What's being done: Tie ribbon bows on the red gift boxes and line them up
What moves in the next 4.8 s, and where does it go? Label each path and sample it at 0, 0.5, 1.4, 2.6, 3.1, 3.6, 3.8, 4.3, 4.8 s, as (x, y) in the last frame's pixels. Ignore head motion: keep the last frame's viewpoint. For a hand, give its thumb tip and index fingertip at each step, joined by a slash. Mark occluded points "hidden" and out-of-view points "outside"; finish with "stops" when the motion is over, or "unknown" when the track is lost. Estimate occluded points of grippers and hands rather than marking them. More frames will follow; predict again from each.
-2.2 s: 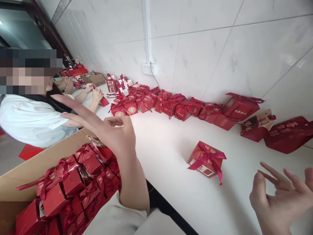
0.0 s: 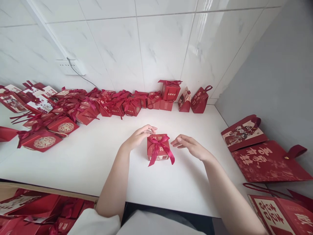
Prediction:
left hand: (152, 135)/(156, 135) (153, 142)/(157, 141) (155, 142)/(159, 141) (154, 141)/(155, 143) (155, 137)/(156, 145) (155, 141)/(156, 142) (158, 140)/(159, 142) (158, 145)/(157, 148) (157, 141)/(158, 148)
right hand: (178, 139)/(174, 145) (165, 132)/(163, 136) (164, 140)/(167, 145) (164, 138)/(160, 143) (164, 138)/(161, 143) (164, 139)/(161, 144) (163, 138)/(162, 144) (164, 138)/(162, 144) (165, 141)/(164, 148)

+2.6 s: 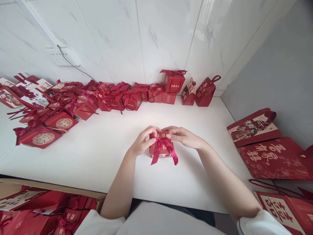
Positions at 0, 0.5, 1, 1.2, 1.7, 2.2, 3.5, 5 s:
left hand: (156, 138)/(157, 140) (158, 133)/(158, 142) (157, 137)/(158, 138) (160, 136)/(161, 138) (161, 142)/(159, 145) (159, 138)/(160, 145) (156, 139)/(154, 146) (163, 143)/(162, 144)
right hand: (167, 135)/(163, 139) (168, 135)/(164, 140) (167, 136)/(164, 140) (167, 135)/(165, 141) (167, 135)/(165, 141) (168, 138)/(167, 145) (169, 139)/(167, 145) (162, 163)/(166, 170)

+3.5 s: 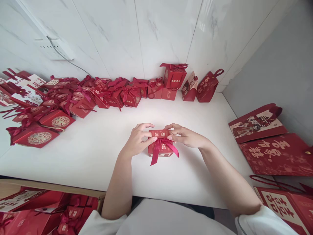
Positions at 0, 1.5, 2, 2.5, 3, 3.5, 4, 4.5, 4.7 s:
small red gift box with ribbon bow: (160, 142) (162, 144) (162, 143) (162, 144) (163, 143) (161, 141) (161, 141) (163, 141) (163, 134)
left hand: (156, 137)/(154, 144) (164, 141)/(163, 142) (163, 140)/(163, 139) (158, 134)/(154, 141) (159, 135)/(158, 142) (154, 128)/(157, 133) (152, 127)/(152, 124) (154, 156)/(157, 131) (158, 143)/(155, 122)
right hand: (170, 137)/(168, 143) (163, 162)/(167, 169) (165, 169)/(173, 174) (170, 129)/(168, 133) (170, 137)/(171, 142) (168, 131)/(161, 134) (172, 124)/(166, 125) (176, 156)/(170, 122) (172, 143)/(173, 117)

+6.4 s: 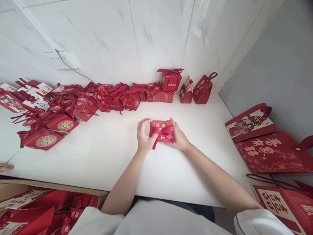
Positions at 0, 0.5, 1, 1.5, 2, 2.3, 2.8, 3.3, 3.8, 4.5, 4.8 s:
left hand: (157, 130)/(153, 121) (157, 128)/(155, 121) (157, 127)/(154, 121) (154, 127)/(153, 120) (155, 133)/(156, 133) (158, 129)/(158, 131) (158, 128)/(159, 129) (154, 127)/(152, 126) (153, 130)/(152, 130) (152, 125)/(150, 119) (158, 141)/(152, 119)
right hand: (162, 143)/(172, 117) (162, 142)/(172, 117) (162, 143)/(171, 117) (162, 144)/(171, 118) (162, 143)/(171, 118) (162, 143)/(171, 118) (162, 144)/(171, 118) (162, 143)/(171, 118) (162, 143)/(170, 118) (161, 143)/(169, 118) (162, 141)/(163, 123)

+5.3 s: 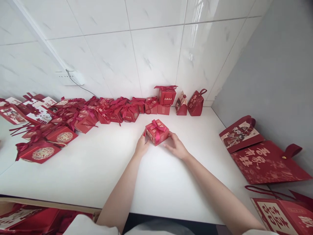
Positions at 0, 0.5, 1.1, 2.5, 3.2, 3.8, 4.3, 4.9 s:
small red gift box with ribbon bow: (157, 132) (157, 130) (159, 129) (163, 125) (166, 121) (157, 120) (160, 120) (160, 124)
left hand: (153, 140)/(151, 130) (154, 136)/(152, 129) (151, 131)/(152, 127) (155, 129)/(157, 124) (156, 128)/(157, 123) (148, 125)/(156, 124) (146, 124)/(162, 127) (146, 125)/(164, 132)
right hand: (164, 144)/(167, 131) (165, 137)/(165, 128) (164, 136)/(167, 125) (169, 132)/(171, 123) (169, 132)/(177, 123) (170, 133)/(174, 122) (166, 134)/(172, 121) (164, 133)/(172, 122)

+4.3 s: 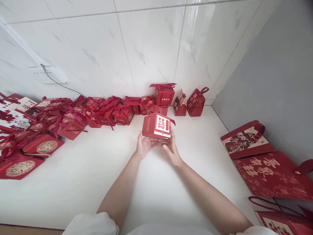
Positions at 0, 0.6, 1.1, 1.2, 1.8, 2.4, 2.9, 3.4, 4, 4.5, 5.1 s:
small red gift box with ribbon bow: (156, 126) (157, 130) (159, 130) (160, 132) (164, 129) (159, 133) (141, 123) (143, 123) (164, 133) (176, 139) (170, 140)
left hand: (141, 131)/(159, 133) (141, 131)/(161, 138) (153, 140)/(156, 130) (155, 143)/(156, 130) (152, 137)/(152, 126) (149, 137)/(156, 134) (130, 131)/(146, 127) (135, 131)/(149, 129) (160, 143)/(154, 128) (172, 161)/(170, 144) (150, 140)/(153, 139)
right hand: (164, 145)/(171, 128) (161, 141)/(170, 128) (168, 142)/(171, 128) (170, 142)/(171, 129) (173, 137)/(165, 137) (174, 135)/(163, 136) (164, 140)/(161, 143) (164, 140)/(162, 140) (177, 133)/(171, 128) (182, 131)/(168, 130) (181, 133)/(181, 128)

